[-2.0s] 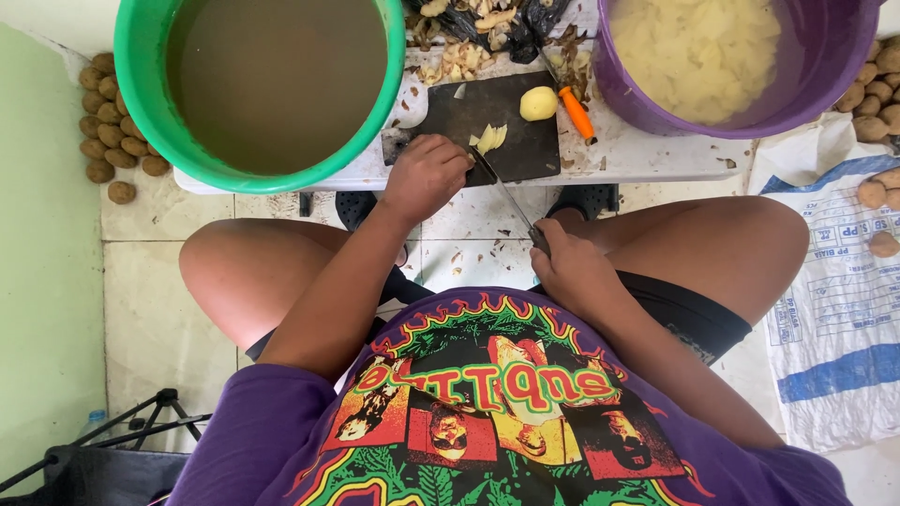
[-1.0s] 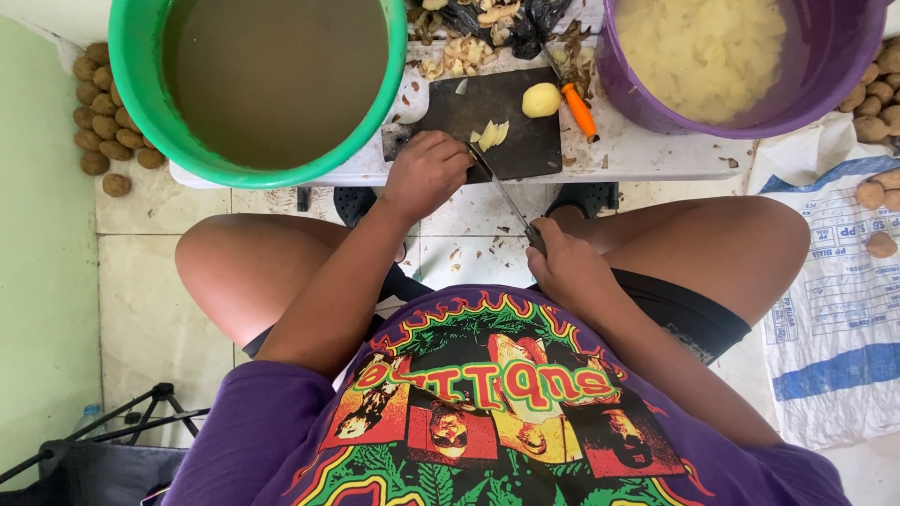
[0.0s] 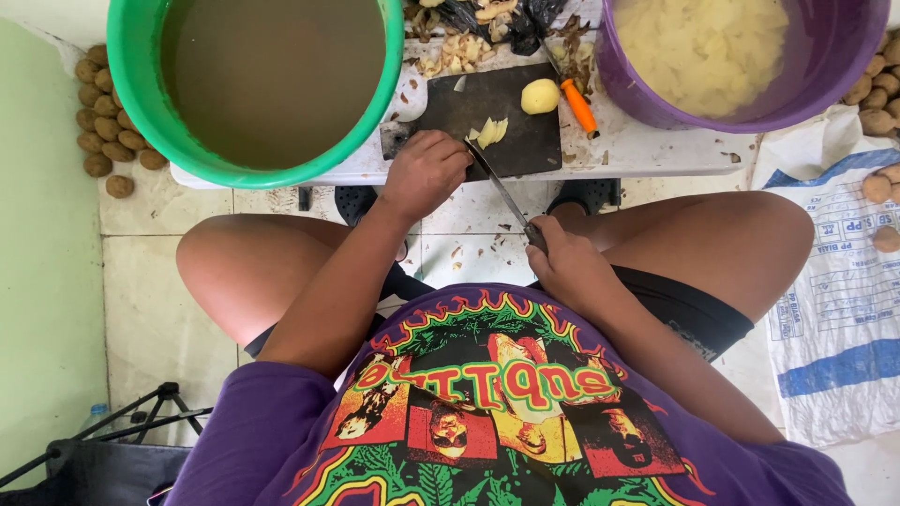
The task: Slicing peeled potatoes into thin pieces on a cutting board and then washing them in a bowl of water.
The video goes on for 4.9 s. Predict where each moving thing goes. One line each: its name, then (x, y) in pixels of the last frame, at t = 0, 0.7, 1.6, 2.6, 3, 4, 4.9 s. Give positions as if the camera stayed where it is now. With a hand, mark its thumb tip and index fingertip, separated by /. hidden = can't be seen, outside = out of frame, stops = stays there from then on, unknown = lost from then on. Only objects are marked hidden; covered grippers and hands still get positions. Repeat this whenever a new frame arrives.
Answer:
kitchen knife with wooden handle: (512, 204) (518, 202) (510, 200) (503, 201) (509, 207) (532, 186) (537, 191)
left hand: (471, 158)/(467, 160) (463, 159)/(460, 164) (461, 150)/(455, 152) (455, 156)/(453, 156) (456, 154)/(454, 154) (471, 152)/(489, 136) (465, 149)/(473, 123)
right hand: (529, 247)/(533, 224) (535, 243)/(538, 223) (527, 244)/(532, 221) (520, 245)/(524, 222) (529, 250)/(532, 229) (551, 233)/(558, 202) (550, 228)/(546, 216)

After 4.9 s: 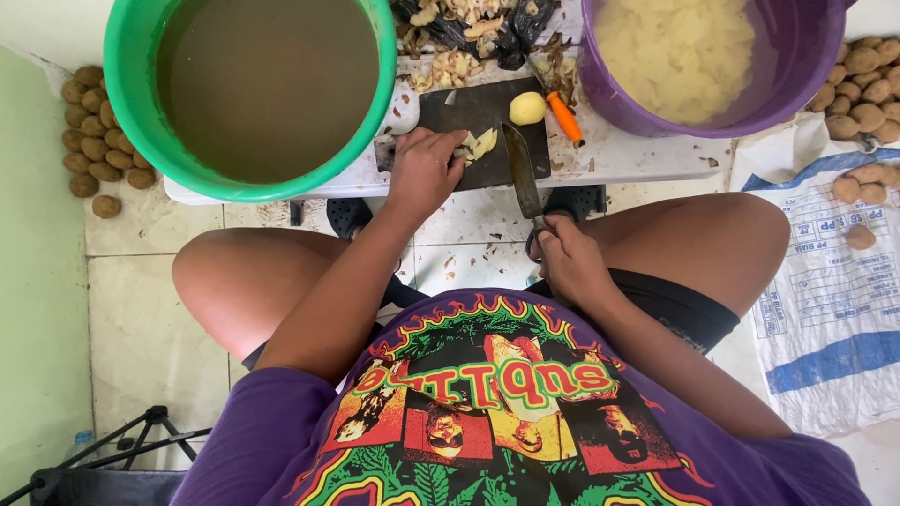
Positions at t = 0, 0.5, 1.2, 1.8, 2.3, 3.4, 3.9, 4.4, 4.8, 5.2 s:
kitchen knife with wooden handle: (529, 197) (497, 198) (500, 192) (494, 199) (493, 198) (512, 198) (738, 105) (723, 119) (501, 163) (520, 155)
sliced peeled potato: (478, 145) (471, 144) (471, 137) (469, 143) (466, 142) (483, 132) (723, 11) hidden hidden hidden
left hand: (457, 159)/(464, 134) (463, 157)/(467, 132) (444, 150)/(452, 133) (458, 155)/(457, 142) (444, 156)/(451, 133) (429, 139)/(438, 135) (435, 151)/(441, 143) (434, 153)/(442, 143) (430, 136)/(426, 121) (608, 42)/(618, 30)
right hand: (543, 232)/(538, 221) (515, 224)/(504, 215) (524, 217)/(507, 209) (517, 226)/(503, 218) (517, 225)/(504, 217) (537, 221)/(516, 215) (727, 158)/(738, 124) (717, 161)/(730, 134) (529, 193)/(519, 168) (644, 112)/(637, 95)

